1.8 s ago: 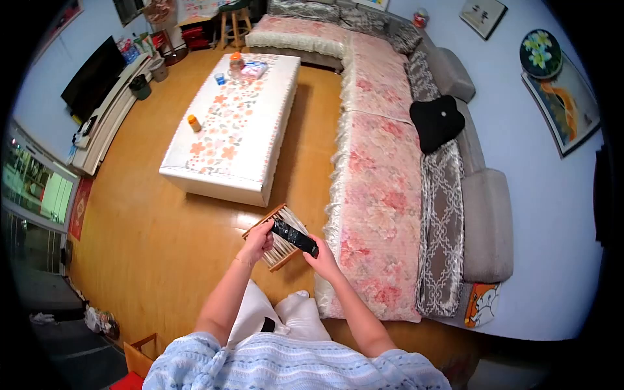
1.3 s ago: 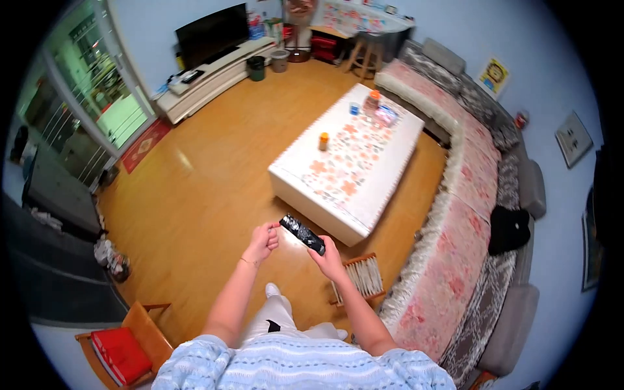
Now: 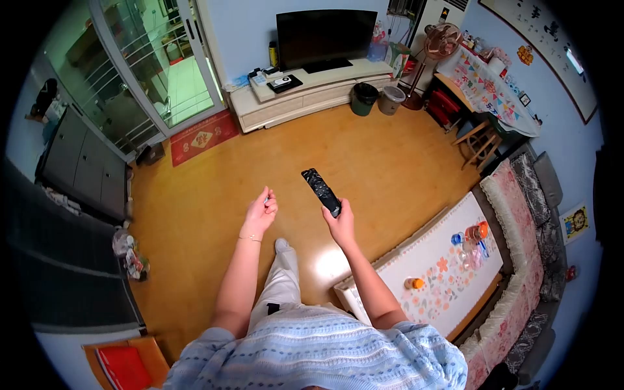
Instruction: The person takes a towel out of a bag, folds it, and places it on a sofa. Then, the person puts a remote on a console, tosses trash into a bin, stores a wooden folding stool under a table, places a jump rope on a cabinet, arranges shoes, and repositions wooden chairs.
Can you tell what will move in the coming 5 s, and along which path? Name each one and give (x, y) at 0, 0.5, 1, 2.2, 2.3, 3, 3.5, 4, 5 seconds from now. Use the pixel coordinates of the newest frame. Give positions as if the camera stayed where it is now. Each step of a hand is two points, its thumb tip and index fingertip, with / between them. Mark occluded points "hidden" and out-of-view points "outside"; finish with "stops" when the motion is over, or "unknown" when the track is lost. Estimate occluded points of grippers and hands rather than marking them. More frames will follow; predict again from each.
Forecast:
black remote control: (321, 191) (317, 103) (318, 73) (300, 73) (300, 74) (305, 71) (305, 71) (305, 71) hidden
small piece of trash: (267, 202) (271, 118) (290, 82) (294, 75) (296, 75) hidden hidden hidden hidden
left hand: (263, 188)/(268, 193) (271, 110)/(275, 110) (287, 78)/(292, 78) (292, 74)/(295, 75) (295, 74)/(297, 75) (342, 68)/(341, 68) (367, 81)/(367, 83) (368, 76)/(367, 80) (379, 83)/(378, 84)
right hand: (324, 207)/(335, 201) (318, 119)/(328, 120) (319, 85)/(327, 85) (302, 84)/(306, 82) (301, 85)/(306, 83) (346, 77)/(350, 77) (379, 87)/(380, 89) (380, 91)/(380, 93) (358, 120)/(356, 125)

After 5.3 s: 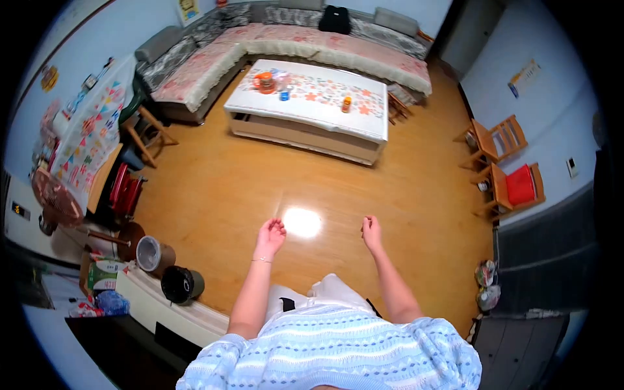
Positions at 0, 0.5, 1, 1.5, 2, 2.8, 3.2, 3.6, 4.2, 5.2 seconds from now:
wooden folding stool with woven seat: (400, 101) (400, 101) (400, 101) (400, 101) (400, 101) (397, 97) (395, 103) (397, 96) (409, 76) (417, 107)
left hand: (272, 218)/(274, 220) (326, 187)/(329, 188) (390, 132)/(392, 133) (407, 111)/(409, 111) (413, 94)/(415, 94) (397, 96)/(396, 99) (395, 102)/(393, 105) (400, 96)/(397, 98) (411, 74)/(414, 79) (413, 111)/(414, 116)
right hand: (364, 218)/(363, 220) (425, 220)/(423, 221) (449, 173)/(447, 174) (461, 157)/(459, 159) (449, 111)/(447, 114) (414, 100)/(414, 102) (406, 101)/(407, 105) (405, 93)/(406, 96) (421, 75)/(419, 74) (429, 94)/(421, 90)

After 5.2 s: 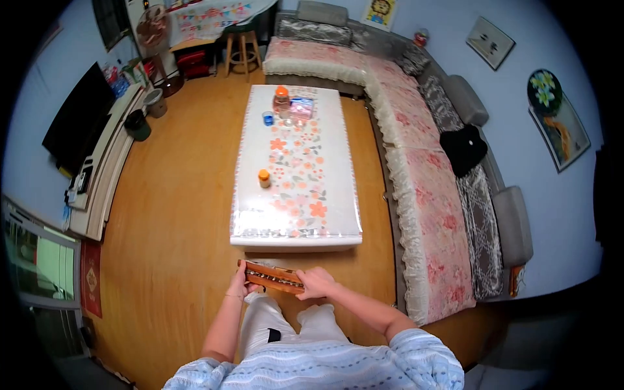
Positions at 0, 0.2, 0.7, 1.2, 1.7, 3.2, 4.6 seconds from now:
wooden folding stool with woven seat: (274, 277) (244, 271) (176, 247) (149, 205) (153, 160) (188, 63) (218, 66)
left hand: (243, 259)/(251, 269) (210, 253)/(219, 262) (138, 230)/(146, 242) (117, 188)/(128, 199) (130, 150)/(136, 155) (165, 62)/(167, 68) (188, 57)/(189, 59)
right hand: (300, 295)/(305, 277) (267, 286)/(271, 269) (195, 257)/(193, 240) (160, 203)/(159, 188) (161, 155)/(161, 141) (186, 62)/(193, 60) (213, 66)/(219, 64)

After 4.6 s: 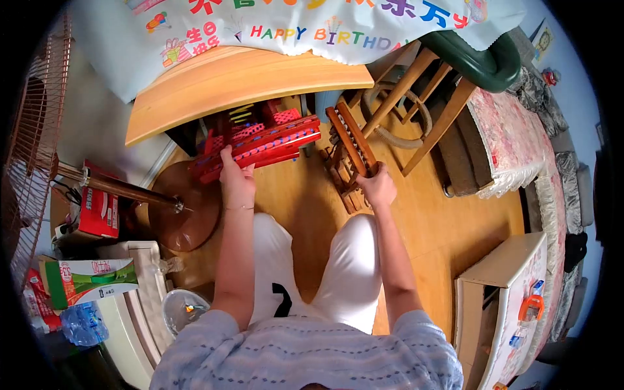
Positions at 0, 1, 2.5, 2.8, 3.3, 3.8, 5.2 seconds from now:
wooden folding stool with woven seat: (350, 151) (344, 155) (338, 154) (333, 155) (346, 157) (344, 132) (323, 122)
red folding stool: (256, 148) (252, 144) (248, 149) (240, 149) (245, 148) stops
left hand: (228, 146)/(230, 145) (222, 137)/(232, 146) (185, 169)/(200, 154) (177, 164)/(195, 146) (266, 144)/(248, 119) (266, 146)/(252, 124) (267, 145)/(251, 126)
right hand: (360, 177)/(378, 168) (351, 175)/(373, 169) (344, 179)/(367, 167) (341, 181)/(364, 171) (352, 175)/(373, 166) (347, 140)/(367, 137) (315, 122)/(344, 100)

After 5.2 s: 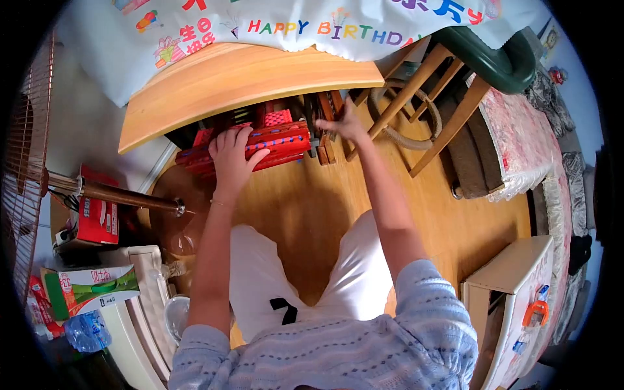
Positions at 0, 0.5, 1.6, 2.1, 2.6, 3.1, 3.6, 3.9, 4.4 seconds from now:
red folding stool: (246, 148) (245, 149) (258, 148) (267, 133) (259, 130) stops
tall wooden stool with green seat: (450, 80) (450, 80) (450, 80) (450, 80) (450, 80) (469, 86) (461, 93) (461, 89) (466, 113)
white Happy Birthday tablecloth: (283, 23) (283, 23) (283, 23) (283, 23) (283, 23) (283, 23) (283, 23) outside outside
left hand: (267, 149)/(250, 129) (265, 149)/(249, 129) (269, 154)/(249, 127) (259, 162)/(246, 125) (353, 207)/(336, 170) (513, 57)/(512, 53) (488, 65)/(486, 51) (477, 51)/(476, 50) (559, 86)/(557, 86)
right hand: (319, 122)/(350, 98) (321, 119)/(339, 111) (349, 141)/(356, 138) (400, 154)/(396, 162) (516, 179)/(495, 195) (537, 85)/(531, 93) (525, 60)/(518, 63) (523, 58)/(518, 62) (548, 73)/(535, 68)

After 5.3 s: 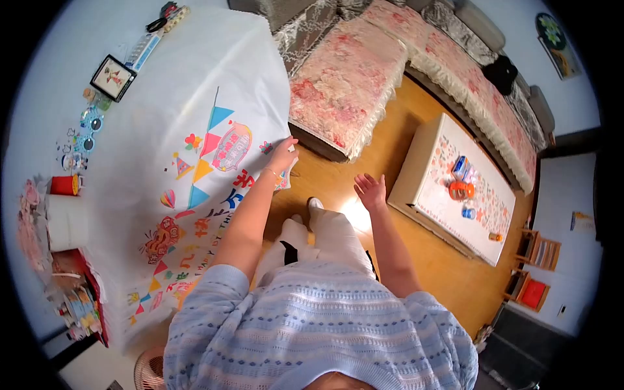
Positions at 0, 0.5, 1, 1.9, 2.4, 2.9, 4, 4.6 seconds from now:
white Happy Birthday tablecloth: (190, 166) (194, 139) (199, 129) (199, 129) (199, 129) hidden hidden hidden
left hand: (297, 159)/(299, 145) (288, 177)/(290, 169) (359, 180)/(359, 176) (409, 179)/(408, 178) (456, 162)/(455, 163) (494, 240)/(492, 240) (527, 271)/(525, 272) (534, 270)/(533, 271)
right hand: (383, 175)/(365, 174) (407, 223)/(393, 215) (431, 266)/(423, 255) (449, 275)/(446, 270) (467, 266)/(465, 261) (463, 315)/(463, 311) (485, 324)/(486, 322) (515, 314)/(516, 313)

